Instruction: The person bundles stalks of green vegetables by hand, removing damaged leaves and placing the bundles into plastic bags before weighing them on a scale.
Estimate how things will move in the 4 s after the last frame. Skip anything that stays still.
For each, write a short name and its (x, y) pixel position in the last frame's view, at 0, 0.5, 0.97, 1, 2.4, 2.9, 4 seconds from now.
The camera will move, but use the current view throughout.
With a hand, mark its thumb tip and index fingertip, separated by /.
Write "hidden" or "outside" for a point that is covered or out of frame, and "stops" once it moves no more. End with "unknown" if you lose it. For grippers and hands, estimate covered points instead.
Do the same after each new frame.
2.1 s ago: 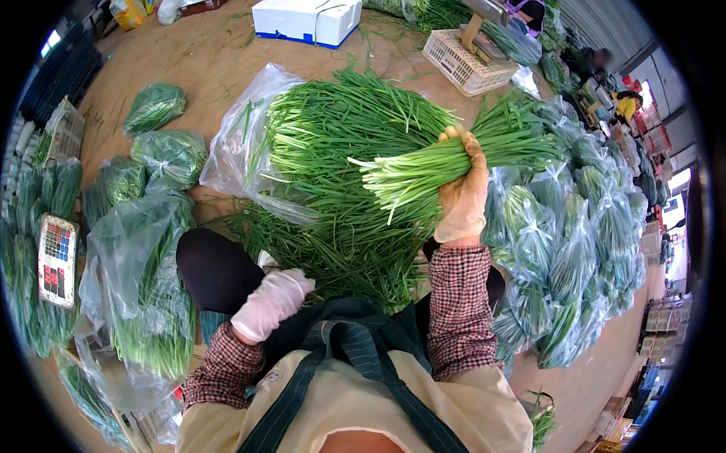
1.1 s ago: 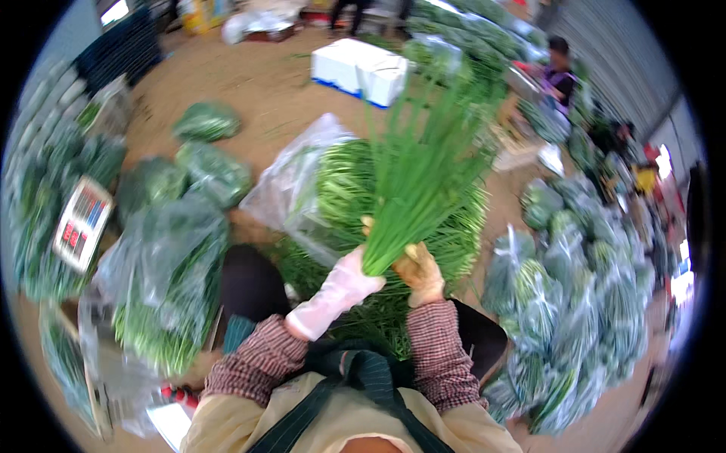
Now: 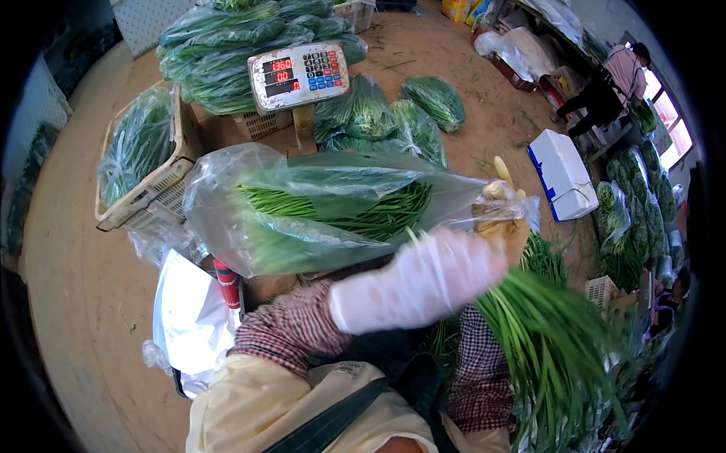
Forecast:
bunch of green chives: (533, 323) (316, 196) hidden hidden hidden hidden hidden
bunch of green chives: hidden hidden hidden hidden (569, 306) (507, 296) (495, 291)
open clear plastic bag of chives: (335, 210) (386, 204) (380, 213) stops
left hand: (476, 265)/(489, 248) (267, 222)/(287, 180) (500, 252)/(499, 247) (516, 271)/(515, 269) (553, 346)/(553, 345) (498, 343)/(501, 331) (481, 337)/(487, 331)
right hand: (527, 194)/(500, 166) (464, 210)/(477, 183) (554, 354)/(554, 362) (556, 351)/(555, 362) (551, 342)/(558, 348) (522, 336)/(536, 324) (515, 310)/(518, 302)

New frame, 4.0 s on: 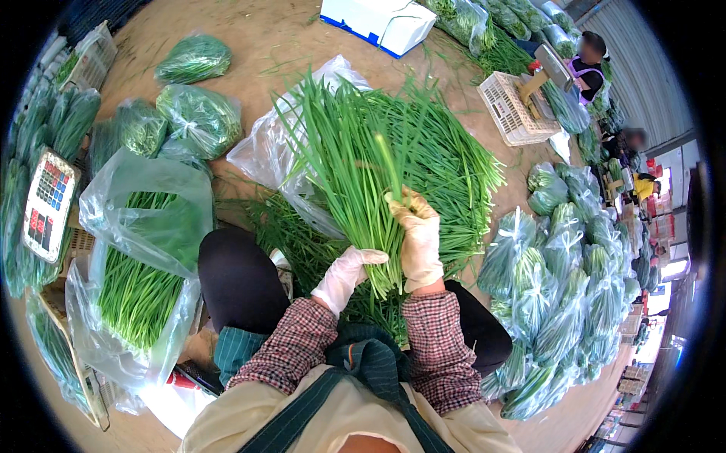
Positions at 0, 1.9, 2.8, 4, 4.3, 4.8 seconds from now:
bunch of green chives: (361, 193) (391, 193) (371, 197) (408, 223) (405, 217) (387, 211)
left hand: (381, 256)/(389, 237) (386, 277)/(396, 260) (350, 256)/(377, 251) (390, 267)/(358, 200) (364, 240)/(380, 238) (387, 266)/(393, 251)
right hand: (393, 205)/(391, 193) (548, 226)/(548, 216) (411, 247)/(390, 231) (397, 236)/(390, 225) (402, 245)/(394, 231) (394, 250)/(400, 246)

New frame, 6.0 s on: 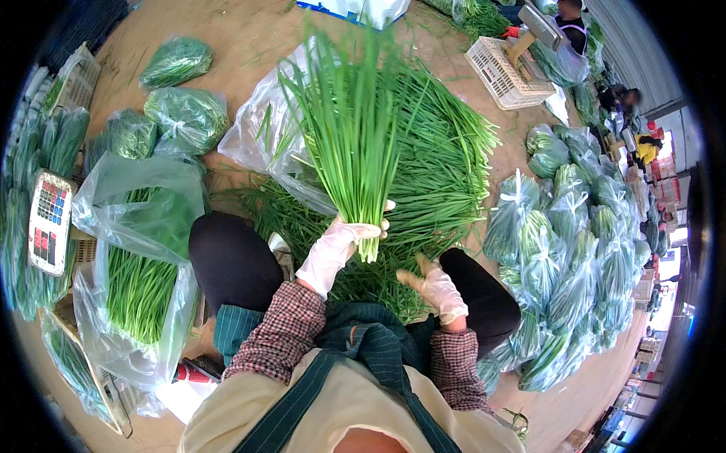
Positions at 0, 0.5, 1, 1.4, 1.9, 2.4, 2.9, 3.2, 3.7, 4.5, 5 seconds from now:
bunch of green chives: (357, 153) (371, 173) (381, 161) (381, 168) (379, 173) (457, 183) (141, 253) (131, 258) hidden hidden hidden
open clear plastic bag of chives: (140, 266) (140, 266) (140, 266) (140, 266) (140, 266) (140, 266) (145, 258) (141, 249) stops
left hand: (373, 226)/(381, 202) (385, 232)/(385, 211) (389, 234)/(385, 208) (372, 217)/(383, 203) (385, 212)/(393, 210) (322, 208)/(355, 152) (120, 296)/(116, 283) (96, 288)/(96, 280) (389, 214)/(407, 187) (442, 177)/(444, 182) (439, 188)/(443, 190)
right hand: (403, 275)/(421, 259) (381, 240)/(383, 219) (380, 205)/(388, 207) (381, 206)/(389, 212) (460, 257)/(461, 266) (258, 260)/(276, 183) (198, 155)/(192, 150) (264, 251)/(264, 185) (450, 162)/(481, 127) (485, 102)/(490, 101) (467, 116)/(468, 129)

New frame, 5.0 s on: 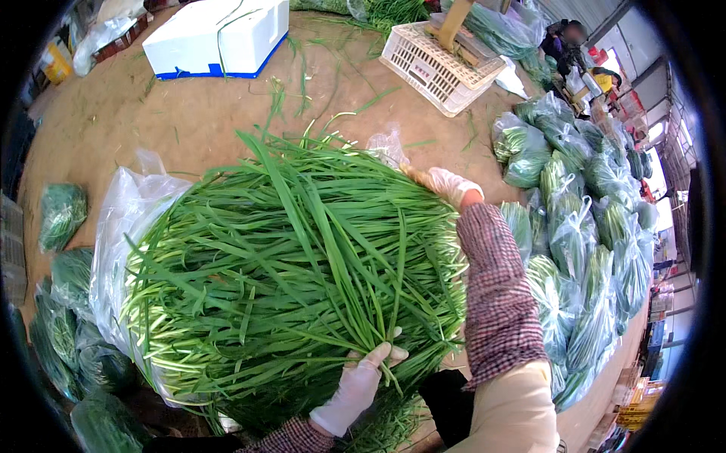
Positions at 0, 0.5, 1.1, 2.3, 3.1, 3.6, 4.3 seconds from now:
bunch of green chives: (340, 272) (307, 390) (283, 411) (252, 408) stops
left hand: (384, 347)/(392, 338) outside/(391, 414) outside/(337, 399) (248, 450)/(300, 399) unknown
right hand: (400, 179)/(408, 188) (442, 228)/(446, 199) (357, 452)/(350, 436) outside unknown

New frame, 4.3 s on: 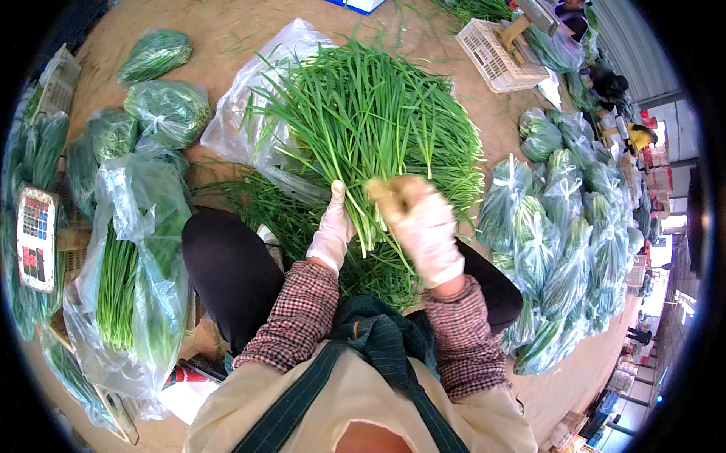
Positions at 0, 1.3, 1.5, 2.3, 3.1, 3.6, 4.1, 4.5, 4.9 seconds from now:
left hand: (326, 186)/(361, 178) (339, 175)/(363, 167) (332, 180)/(373, 168) (353, 180)/(375, 172) (337, 194)/(356, 174) (344, 195)/(364, 175) (354, 194)/(369, 175) (362, 202)/(381, 178) (359, 207)/(373, 181)
right hand: (369, 192)/(391, 183) (500, 169)/(496, 162) (447, 172)/(438, 169) (373, 261)/(370, 257) (366, 190)/(366, 171) (383, 178)/(385, 170) (384, 176)/(386, 170) (560, 266)/(550, 256) (453, 224)/(457, 210)

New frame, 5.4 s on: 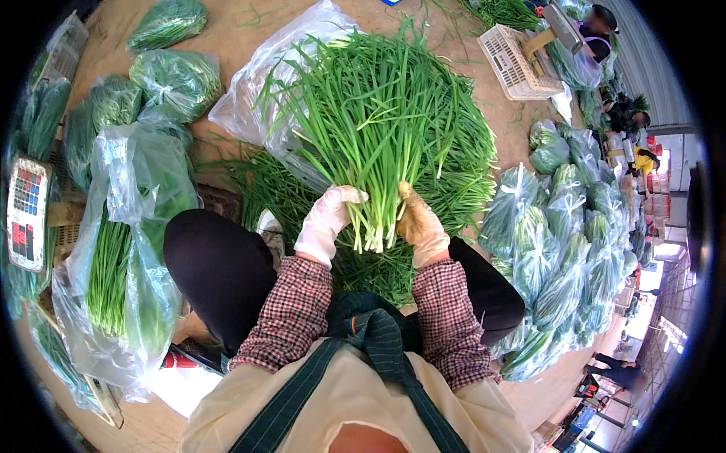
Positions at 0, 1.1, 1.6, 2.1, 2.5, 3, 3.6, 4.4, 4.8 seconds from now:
bunch of green chives: (372, 159) (374, 157) (363, 146) (363, 142) (315, 59) (357, 148) (363, 142) (349, 138) (354, 151)
left hand: (361, 198)/(378, 178) (372, 194)/(386, 187) (402, 207)/(391, 188) (375, 194)/(384, 175) (372, 167)/(384, 100) (373, 201)/(391, 178) (359, 179)/(399, 157) (361, 186)/(380, 185) (358, 192)/(376, 179)
right hand: (407, 188)/(391, 181) (426, 187)/(420, 180) (382, 190)/(396, 156) (584, 206)/(578, 185) (443, 164)/(458, 174) (397, 198)/(402, 190) (389, 257)/(413, 209) (375, 215)/(388, 211) (401, 163)/(388, 159)

